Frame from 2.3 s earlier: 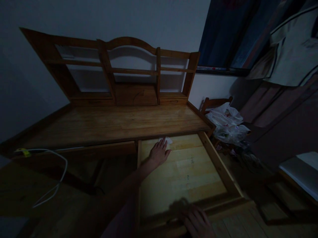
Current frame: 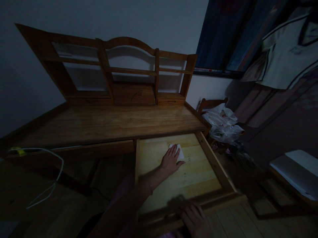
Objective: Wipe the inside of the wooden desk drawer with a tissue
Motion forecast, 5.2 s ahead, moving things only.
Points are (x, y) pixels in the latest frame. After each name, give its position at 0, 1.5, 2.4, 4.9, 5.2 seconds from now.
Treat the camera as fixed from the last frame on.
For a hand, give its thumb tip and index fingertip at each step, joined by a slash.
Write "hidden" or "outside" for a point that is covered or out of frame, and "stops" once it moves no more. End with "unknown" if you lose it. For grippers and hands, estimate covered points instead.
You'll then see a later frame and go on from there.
white tissue: (177, 152) (177, 150) (176, 152) (184, 150) (162, 144)
left hand: (185, 163)/(180, 149) (186, 162)/(179, 148) (184, 160)/(178, 148) (190, 160)/(185, 146) (167, 150)/(162, 138)
right hand: (179, 225)/(176, 209) (178, 226)/(176, 208) (179, 224)/(177, 211) (183, 217)/(178, 212) (184, 218)/(177, 212)

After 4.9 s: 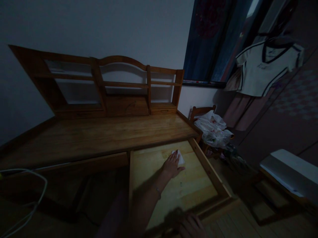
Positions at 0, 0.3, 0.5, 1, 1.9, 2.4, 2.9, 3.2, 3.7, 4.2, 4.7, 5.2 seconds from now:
white tissue: (178, 158) (155, 154) (148, 153) (146, 154) (163, 168) (162, 174) (162, 173) (163, 174) (165, 174) (164, 170) (155, 167) (155, 166)
left hand: (185, 168)/(179, 154) (161, 160)/(155, 148) (155, 163)/(148, 149) (154, 170)/(147, 157) (158, 176)/(158, 171) (152, 189)/(152, 180) (152, 188)/(151, 177) (156, 186)/(154, 179) (157, 186)/(155, 178) (158, 186)/(157, 174) (147, 172)/(152, 176) (147, 175)/(151, 175)
right hand: (179, 230)/(174, 226) (180, 232)/(174, 226) (180, 233)/(175, 226) (181, 232)/(174, 225) (179, 205)/(180, 184) (165, 183)/(162, 178) (165, 184)/(162, 175) (165, 187)/(164, 174) (165, 188)/(163, 178) (171, 179)/(164, 172) (162, 189)/(173, 157) (164, 187)/(174, 156)

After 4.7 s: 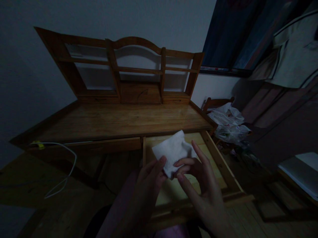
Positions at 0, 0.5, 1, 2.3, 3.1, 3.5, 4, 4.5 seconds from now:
white tissue: (173, 153) (174, 152) (174, 152) (173, 153) (162, 143) (163, 147) (169, 148) (205, 161)
left hand: (166, 156)/(169, 160) (166, 159)/(168, 160) (172, 165)/(174, 159) (175, 157)/(173, 154) (163, 154)/(166, 147) (174, 162)/(165, 146) (178, 160)/(171, 145) (212, 178)/(209, 160)
right hand: (182, 174)/(194, 145) (185, 172)/(196, 144) (186, 172)/(194, 145) (183, 173)/(188, 148) (194, 191)/(193, 174) (190, 212)/(185, 201) (191, 210)/(187, 202) (193, 208)/(187, 203)

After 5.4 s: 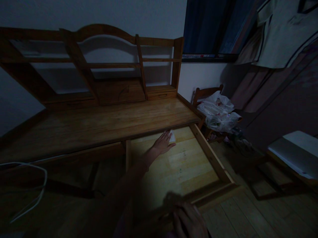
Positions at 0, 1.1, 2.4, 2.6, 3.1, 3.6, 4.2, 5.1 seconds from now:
white tissue: (170, 138) (204, 168) (165, 139) (167, 144) (183, 163) (189, 175) (164, 139) (180, 155)
left hand: (176, 144)/(172, 133) (209, 187)/(208, 165) (171, 152)/(168, 137) (172, 158)/(171, 142) (182, 182)/(186, 163) (186, 186)/(193, 174) (165, 147)/(168, 138) (183, 168)/(184, 154)

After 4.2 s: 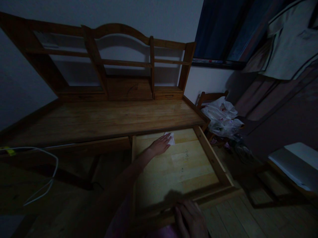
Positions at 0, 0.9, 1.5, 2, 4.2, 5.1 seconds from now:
white tissue: (169, 138) (184, 155) (197, 156) (209, 174) (169, 187) (142, 150)
left hand: (170, 145)/(172, 137) (186, 167)/(188, 154) (200, 168)/(200, 155) (212, 190)/(213, 173) (164, 199)/(172, 191) (145, 158)/(146, 157)

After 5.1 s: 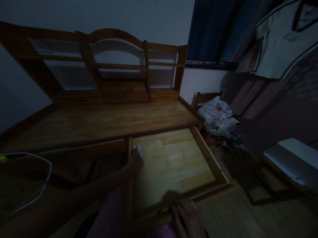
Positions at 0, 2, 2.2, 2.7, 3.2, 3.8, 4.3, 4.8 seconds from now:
white tissue: (139, 152) hidden (148, 155) (153, 171) (149, 148) (169, 185) (159, 174) (150, 165)
left hand: (141, 159)/(143, 158) (146, 174)/(148, 175) (145, 154)/(146, 155) (159, 185)/(160, 171) (154, 157)/(151, 148) (165, 200)/(171, 191) unknown

